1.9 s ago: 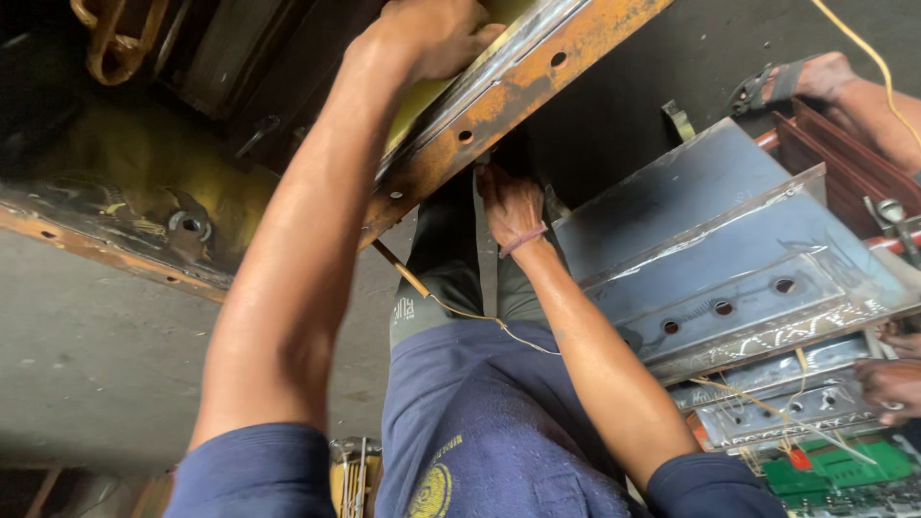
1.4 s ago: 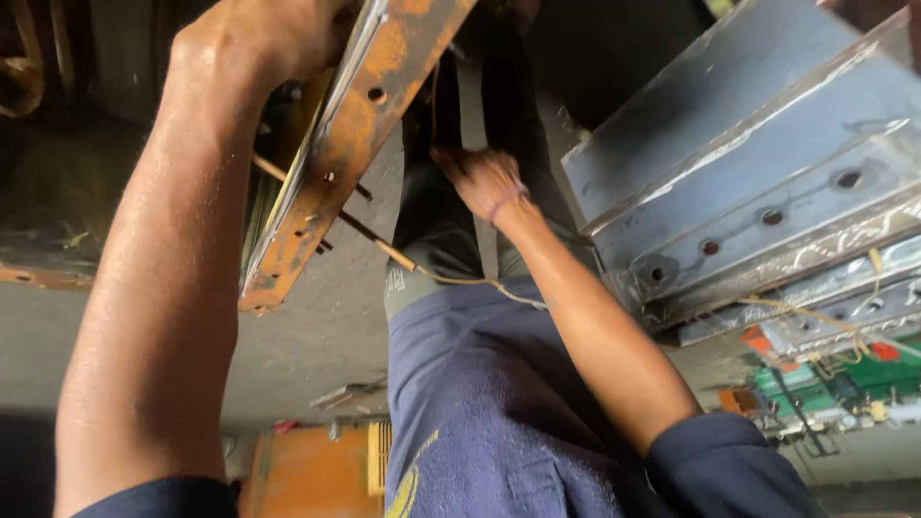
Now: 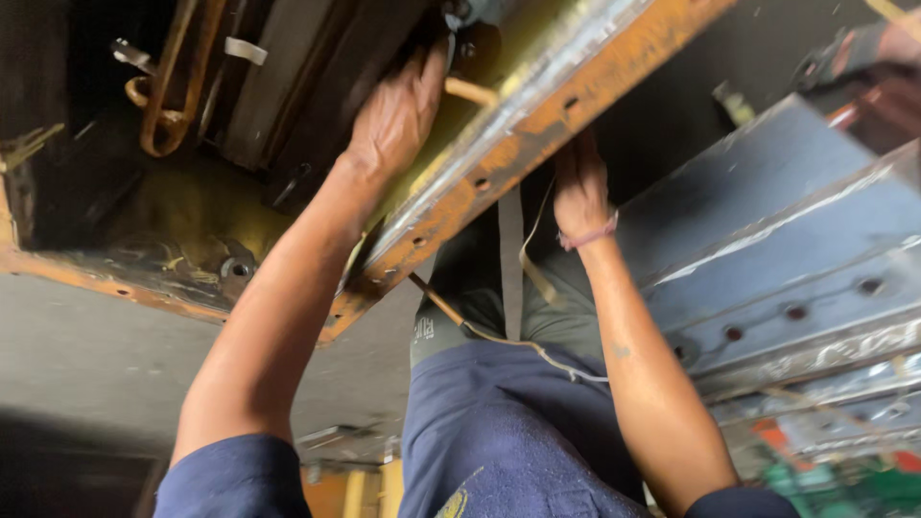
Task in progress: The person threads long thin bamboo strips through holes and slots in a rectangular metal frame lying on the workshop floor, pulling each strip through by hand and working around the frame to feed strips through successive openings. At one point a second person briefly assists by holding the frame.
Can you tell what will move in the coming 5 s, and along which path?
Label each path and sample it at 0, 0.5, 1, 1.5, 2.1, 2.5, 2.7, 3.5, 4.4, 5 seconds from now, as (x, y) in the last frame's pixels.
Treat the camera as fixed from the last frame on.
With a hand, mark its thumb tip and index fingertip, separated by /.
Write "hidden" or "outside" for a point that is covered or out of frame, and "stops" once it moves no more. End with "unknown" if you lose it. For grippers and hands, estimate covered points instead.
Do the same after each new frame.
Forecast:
thin tan strip with thick sleeved base: (528, 242) (451, 264) (426, 307) (476, 269) (548, 191) (579, 252) (556, 250) (564, 215) (604, 242) (620, 242)
left hand: (423, 85)/(434, 49) (370, 51)/(378, 35) (341, 20)/(356, 7) (370, 19)/(388, 9) (374, 36)/(401, 27) (495, 191)/(531, 167) (480, 156)/(523, 139) (491, 132)/(492, 127) (580, 221)/(568, 207) (592, 225)/(578, 204)
right hand: (561, 140)/(559, 118) (497, 130)/(481, 121) (436, 111)/(431, 120) (465, 179)/(473, 184) (555, 200)/(576, 220) (575, 266)/(616, 283) (567, 273)/(616, 304) (618, 258)/(628, 291) (650, 270)/(639, 293) (645, 272)/(656, 288)

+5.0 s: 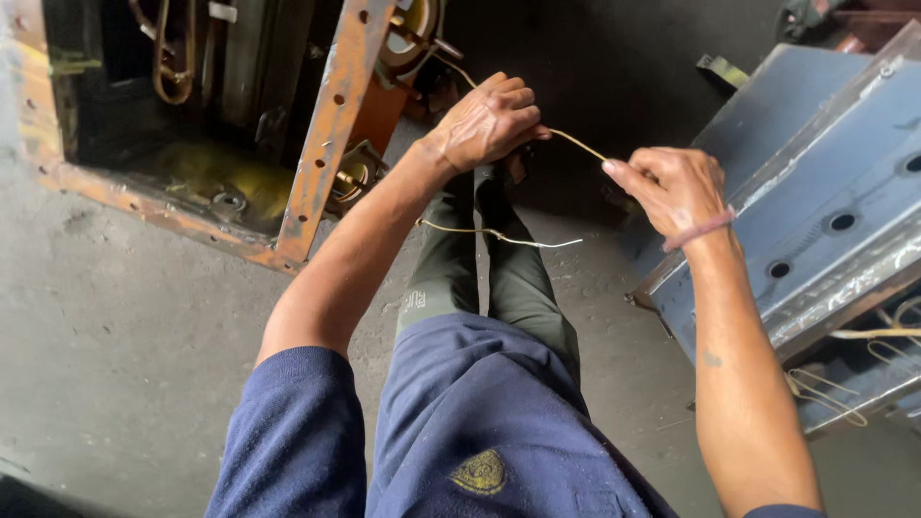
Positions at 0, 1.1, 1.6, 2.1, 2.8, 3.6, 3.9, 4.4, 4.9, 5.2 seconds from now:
thin tan strip with thick sleeved base: (486, 232) (468, 234) (480, 249) (461, 269) (461, 279) (478, 259) (497, 267) (480, 320) (526, 328) (526, 328)
thin tan strip with thick sleeved base: (576, 142) (559, 102) stops
left hand: (548, 137)/(530, 121) (252, 196)/(252, 185) (374, 157)/(375, 163) (324, 154)/(319, 156) (304, 147)/(304, 145) (306, 138)/(315, 135) (270, 157)/(280, 152) (411, 226)/(428, 230) (452, 210)/(466, 197) (628, 339)/(635, 335)
right hand: (609, 166)/(632, 187) (480, 231)/(495, 228) (499, 244)/(513, 250) (464, 266)/(477, 280) (381, 228)/(405, 222) (387, 229)/(413, 215) (467, 257)/(493, 259) (483, 298)/(497, 307) (517, 325)/(525, 325) (535, 403)/(536, 405)

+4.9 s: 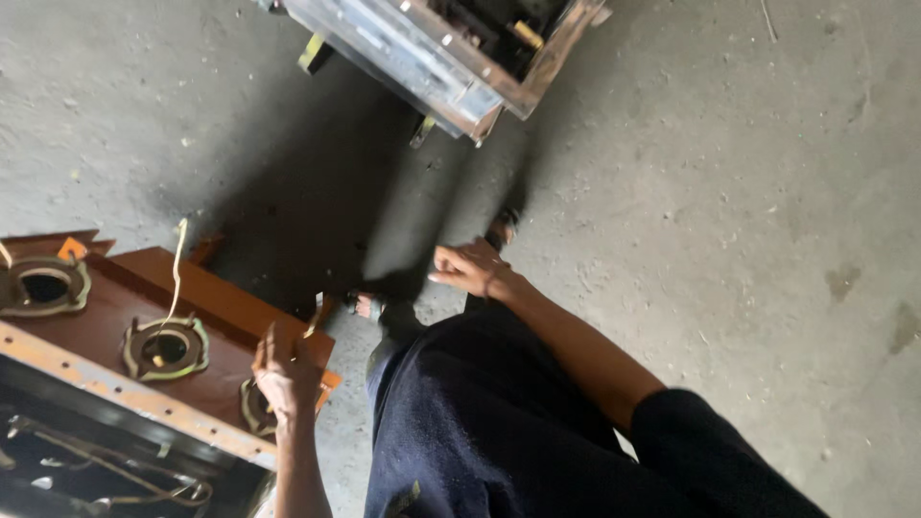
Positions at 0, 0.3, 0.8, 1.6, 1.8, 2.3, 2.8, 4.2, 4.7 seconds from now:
left hand: (300, 332)/(287, 321) (417, 190)/(416, 183) outside outside outside outside outside outside (509, 10)/(507, 17)
right hand: (435, 278)/(446, 267) (589, 246)/(600, 241) (696, 204)/(702, 209) outside outside outside outside outside outside

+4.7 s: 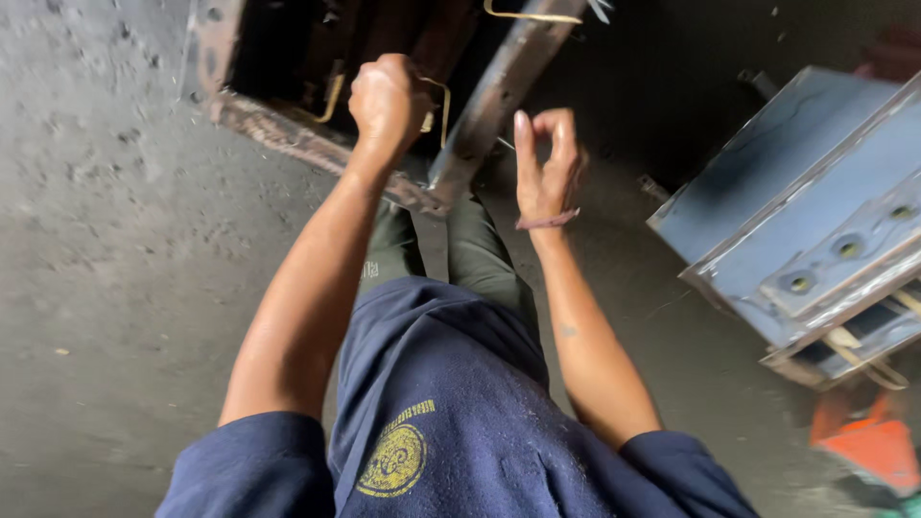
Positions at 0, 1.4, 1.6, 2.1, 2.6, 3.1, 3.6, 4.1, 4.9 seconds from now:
long thin cream strip: (445, 98) (429, 83) (432, 63) (444, 101) (455, 137) (450, 155) (452, 175) (442, 185) (464, 203)
left hand: (414, 74)/(409, 73) (413, 45)/(409, 38) (417, 77)/(414, 52) (419, 102)/(429, 103) (400, 130)/(423, 111) (400, 121)/(415, 119) (379, 94)/(393, 96) (373, 113)/(389, 98) (360, 103)/(365, 84)
right hand: (511, 120)/(523, 132) (457, 127)/(459, 130) (459, 143)/(474, 143) (498, 223)/(510, 240) (451, 212)/(457, 203) (443, 164)/(431, 185) (452, 181)/(439, 206) (443, 185)/(430, 214) (478, 208)/(466, 232)

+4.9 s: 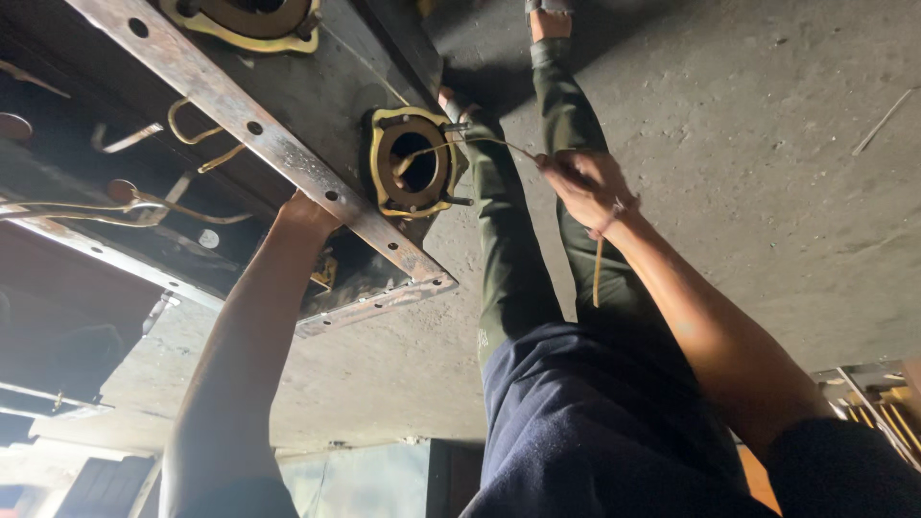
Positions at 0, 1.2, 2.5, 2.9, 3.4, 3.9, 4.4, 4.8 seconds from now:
long thin cream strip: (535, 160) (591, 269) (663, 115) (645, 115) (629, 124) (693, 130) (663, 160) (626, 172)
left hand: (380, 188)/(376, 162) (408, 194)/(409, 182) (422, 151)/(419, 139) (428, 132)/(426, 113) (433, 135)/(436, 126) (439, 137)/(441, 121) (425, 136)/(425, 128) (402, 157)/(399, 133)
right hand: (540, 167)/(555, 195) (515, 207)/(516, 194) (753, 174)/(797, 193) outside (630, 141)/(664, 132) (868, 140)/(913, 136) (738, 109)/(758, 122) (636, 145)/(647, 138)

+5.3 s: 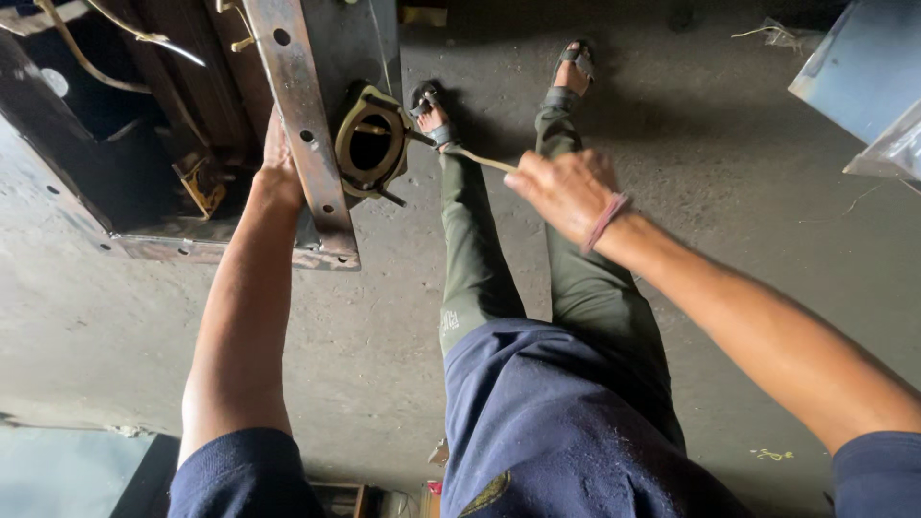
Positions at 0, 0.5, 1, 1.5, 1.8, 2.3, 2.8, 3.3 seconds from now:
long thin cream strip: (511, 170) (550, 172) (534, 180) (543, 138) (519, 199) stops
zigzag-bent cream strip: (235, 23) (235, 23) (235, 23) (235, 23) (235, 23) outside (319, 3) outside
left hand: (328, 114)/(325, 92) (328, 134)/(326, 115) (532, 180)/(546, 157) (578, 126)/(598, 120) (396, 85)/(410, 81) outside (357, 12)/(371, 50) outside
right hand: (512, 181)/(532, 185) (578, 190)/(610, 188) (595, 173)/(618, 165) (625, 158)/(643, 145) outside unknown

